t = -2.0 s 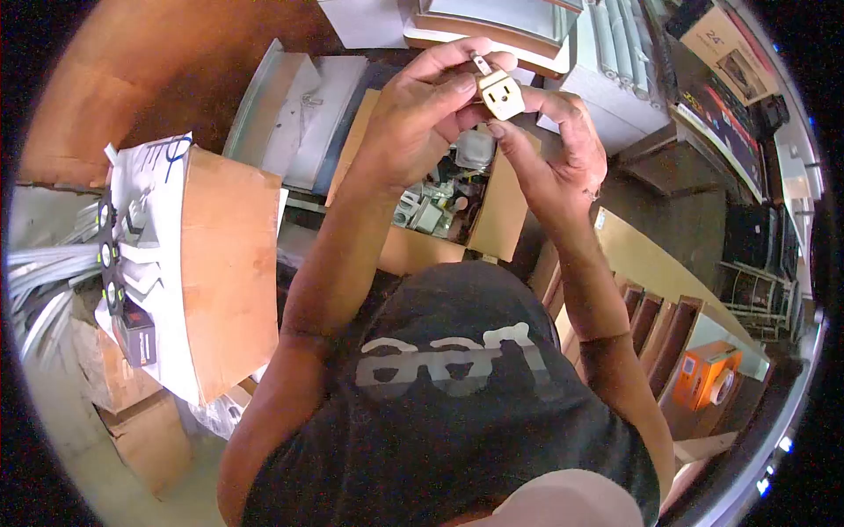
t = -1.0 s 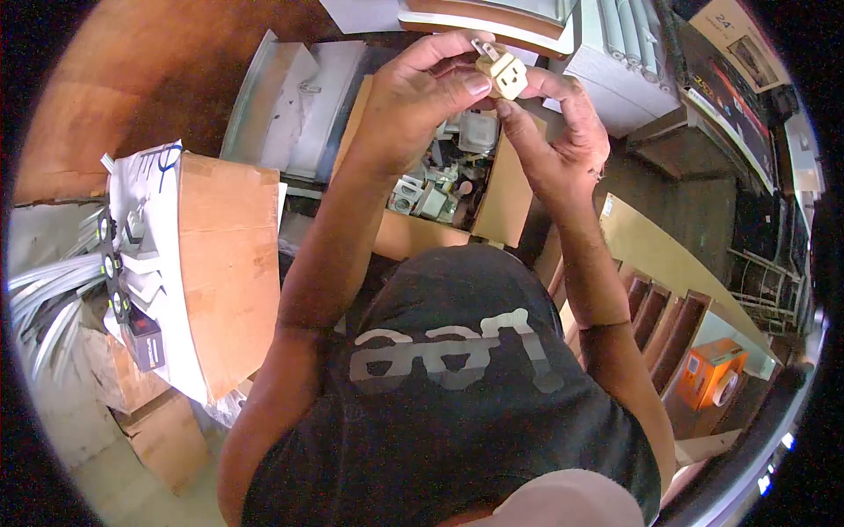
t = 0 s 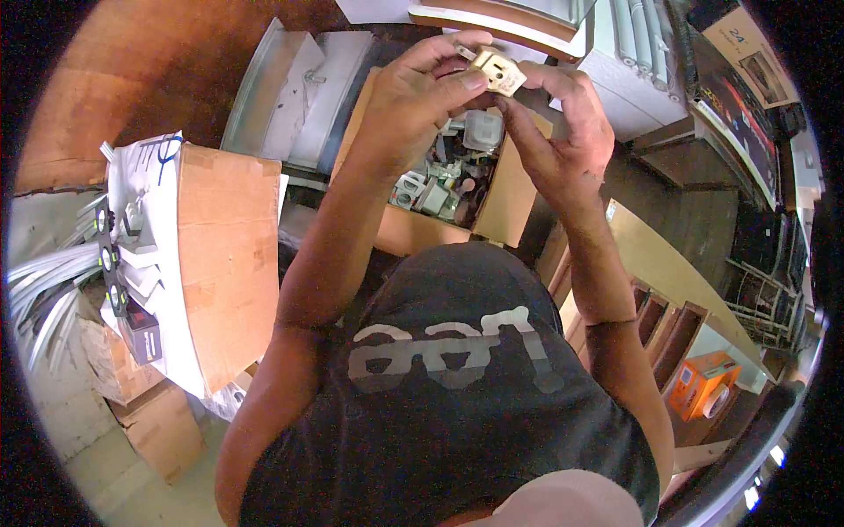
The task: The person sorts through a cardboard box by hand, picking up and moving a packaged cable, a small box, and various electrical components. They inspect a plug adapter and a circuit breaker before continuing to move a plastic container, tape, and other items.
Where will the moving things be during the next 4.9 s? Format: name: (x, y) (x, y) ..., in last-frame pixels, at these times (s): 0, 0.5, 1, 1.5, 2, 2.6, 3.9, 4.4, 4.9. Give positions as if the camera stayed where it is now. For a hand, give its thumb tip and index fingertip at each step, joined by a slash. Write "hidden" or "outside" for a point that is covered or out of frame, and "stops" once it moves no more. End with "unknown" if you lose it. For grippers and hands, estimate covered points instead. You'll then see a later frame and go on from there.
cream plug adapter: (497, 71) (482, 66) (464, 77) (476, 83) (480, 87) (400, 90) (434, 78) (446, 110) (422, 133)
left hand: (475, 73)/(486, 45) (452, 66)/(471, 41) (436, 73)/(461, 57) (450, 90)/(456, 56) (470, 96)/(469, 66) (362, 89)/(387, 60) (403, 74)/(430, 65) (416, 106)/(424, 89) (403, 114)/(407, 119)
right hand: (509, 102)/(527, 68) (491, 99)/(505, 70) (475, 105)/(483, 75) (488, 113)/(496, 81) (493, 114)/(500, 85) (556, 224)/(543, 201) (571, 242)/(572, 247) (475, 139)/(474, 107) (435, 150)/(439, 116)

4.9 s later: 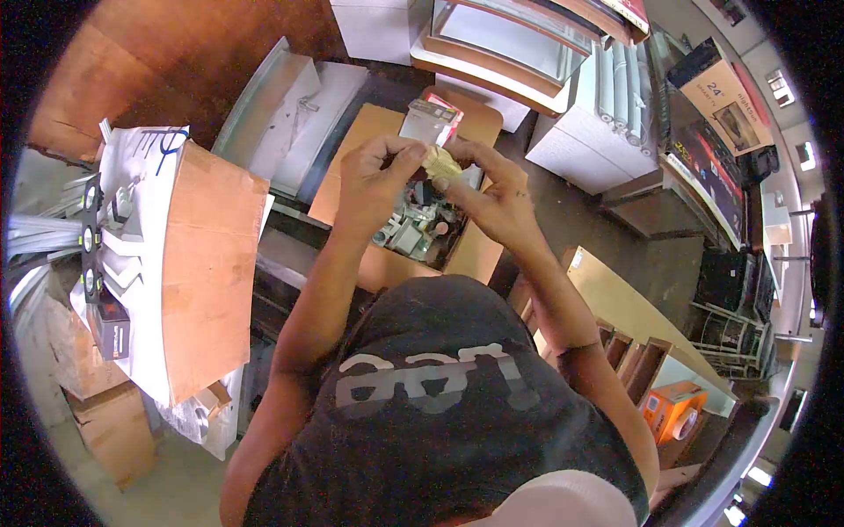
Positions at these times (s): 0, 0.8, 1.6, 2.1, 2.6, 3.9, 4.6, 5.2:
cream plug adapter: (442, 166) (437, 129) (519, 112) (503, 106) (440, 99) (123, 216) (123, 216) hidden
left hand: (419, 148)/(420, 153) (425, 140)/(430, 107) (509, 128)/(506, 86) (481, 113)/(483, 80) (440, 106)/(442, 80) (253, 240)/(248, 230) (236, 267)/(224, 251) (348, 382)/(344, 384)
right hand: (442, 184)/(448, 154) (472, 120)/(441, 123) (540, 120)/(508, 123) (520, 121)/(508, 123) (479, 160)/(490, 147) (496, 201)/(503, 196) (501, 187)/(504, 183) (367, 197)/(366, 187)

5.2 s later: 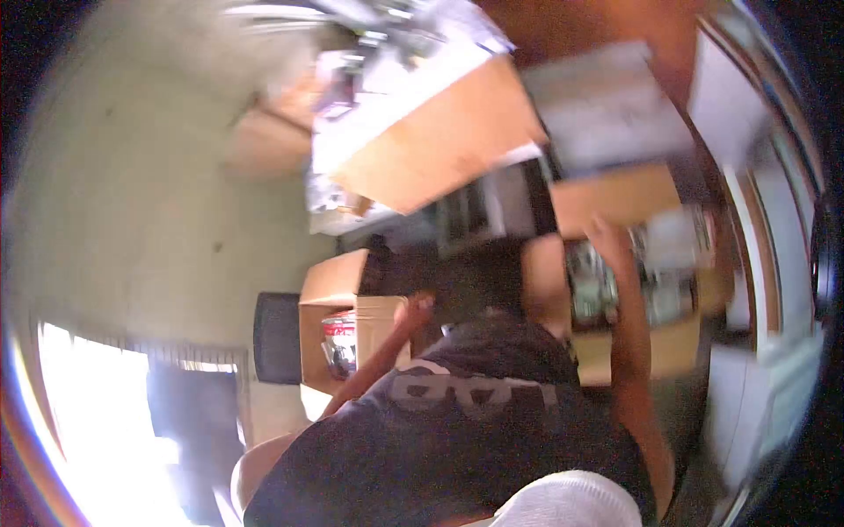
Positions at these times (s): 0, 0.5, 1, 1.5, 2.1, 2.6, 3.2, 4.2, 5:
black circuit breaker: hidden hidden (634, 273) (634, 273) (620, 277) (579, 260) (573, 254) stops
packaged black cable: hidden hidden hidden hidden (631, 276) (624, 270) (611, 284) (584, 262) (582, 256)
white panel in clear packaging: (678, 238) (678, 238) (678, 238) (667, 240) (660, 252) stops
left hand: (430, 301)/(428, 299) (578, 273)/(581, 269) (645, 256)/(637, 259) (642, 243)/(634, 250) (616, 291)/(612, 277) (571, 259)/(571, 263) (571, 248)/(570, 258) stops
right hand: (588, 226)/(596, 220) (590, 341)/(589, 347) (684, 272)/(690, 287) (688, 249)/(695, 260) (679, 259)/(685, 269) (611, 276)/(624, 268) (614, 289)/(624, 292) (589, 277)/(593, 283) (632, 266)/(636, 264)

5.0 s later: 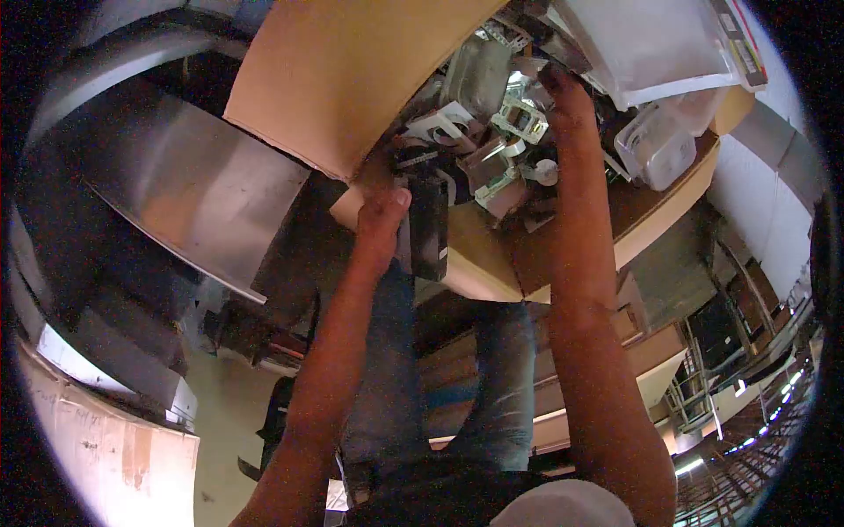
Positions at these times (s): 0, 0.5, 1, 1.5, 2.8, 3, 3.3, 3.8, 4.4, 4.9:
black circuit breaker: (425, 224) (423, 228) (411, 258) (428, 227) (439, 216) (442, 217) (441, 219) (451, 216) (469, 220) (500, 366)
small gray labeled box: hidden (550, 124) (445, 168) (445, 143) stops
white panel in clear packaging: (653, 46) (653, 46) (653, 46) (653, 46) (683, 53) (680, 37) (650, 37) (644, 66) (600, 262) (670, 340)
left hand: (403, 192)/(409, 198) (402, 191)/(408, 207) (373, 216)/(396, 215) (402, 193)/(408, 193) (410, 177)/(411, 179) (413, 182)/(415, 183) (416, 183)/(416, 191) (419, 179)/(423, 182) (439, 177)/(428, 174) (494, 309)/(472, 293)
right hand: (545, 80)/(545, 66) (560, 176)/(550, 165) (476, 215)/(471, 199) (518, 168)/(527, 155) (723, 89)/(723, 88) (717, 69)/(725, 76) (709, 49)/(725, 63) (688, 84)/(686, 88) (633, 302)/(632, 273) (667, 383)/(670, 369)

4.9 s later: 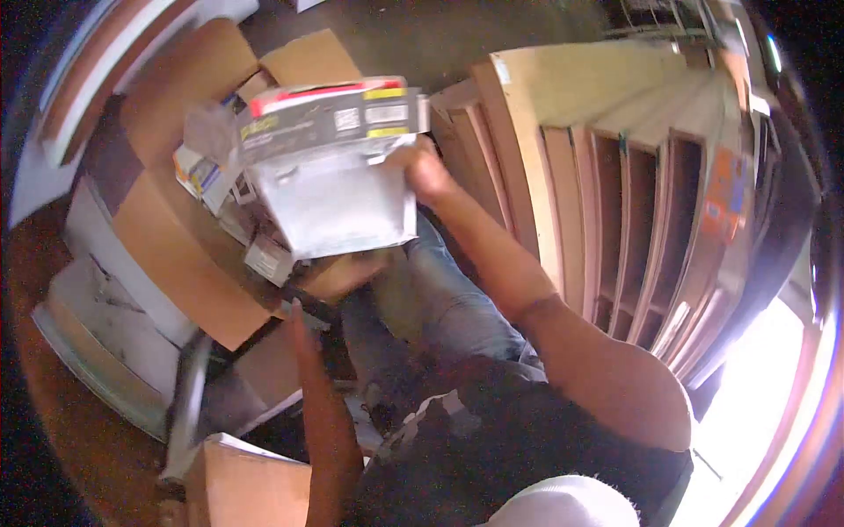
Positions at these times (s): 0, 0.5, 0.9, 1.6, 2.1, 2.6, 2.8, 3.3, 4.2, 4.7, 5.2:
black circuit breaker: (311, 314) (268, 327) (320, 299) (335, 272) (323, 307) (316, 327) (322, 311) (310, 306) (309, 312) (285, 326) (280, 376)
white panel in clear packaging: (336, 171) (606, 154) (513, 68) (501, 68) (511, 69) stops
clear lidded plastic container: (251, 141) (251, 141) (251, 141) (251, 141) (251, 141) (251, 153) (261, 184) (283, 230) (283, 230) hidden hidden
black tape roll: hidden hidden hidden hidden hidden hidden hidden (250, 183) (236, 222) hidden hidden
black three-lamp light fixture: hidden hidden hidden hidden hidden hidden hidden hidden hidden (230, 311) (221, 356)
left hand: (295, 300)/(303, 298) (252, 314)/(255, 310) (309, 285)/(306, 290) (337, 271)/(318, 260) (317, 300)/(305, 295) (301, 328)/(306, 322) (295, 314)/(307, 304) (284, 303)/(291, 296) (286, 297)/(297, 295) (253, 285)/(266, 272) (216, 361)/(222, 337)
right hand: (390, 161)/(379, 156) (650, 200)/(641, 177) (561, 83)/(552, 73) (533, 82)/(553, 86) (304, 202)/(303, 173) (226, 152)/(225, 122) (250, 185)/(254, 159) (257, 196)/(260, 180) (224, 214)/(230, 214) (263, 338)/(268, 326) (270, 363)/(271, 343)

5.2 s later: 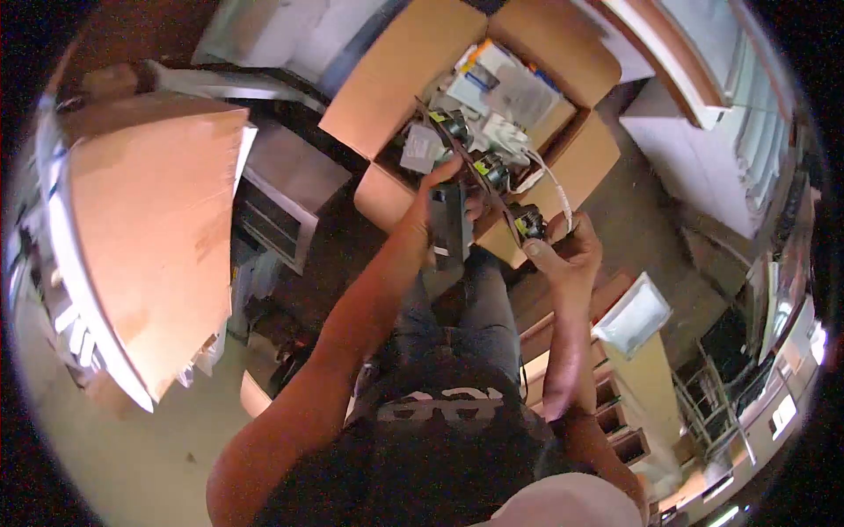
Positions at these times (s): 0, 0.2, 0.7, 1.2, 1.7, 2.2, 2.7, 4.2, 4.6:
black circuit breaker: (448, 224) (447, 255) (195, 378) (56, 412) (81, 360) (80, 367) (167, 425) (360, 425) (358, 427)
black three-lamp light fixture: (485, 171) (489, 185) (69, 377) hidden (64, 323) (59, 336) hidden hidden hidden
left hand: (450, 154)/(476, 161) (445, 173)/(482, 176) (47, 373)/(53, 280) unknown
right hand: (530, 239)/(553, 242) (569, 263)/(596, 259) unknown

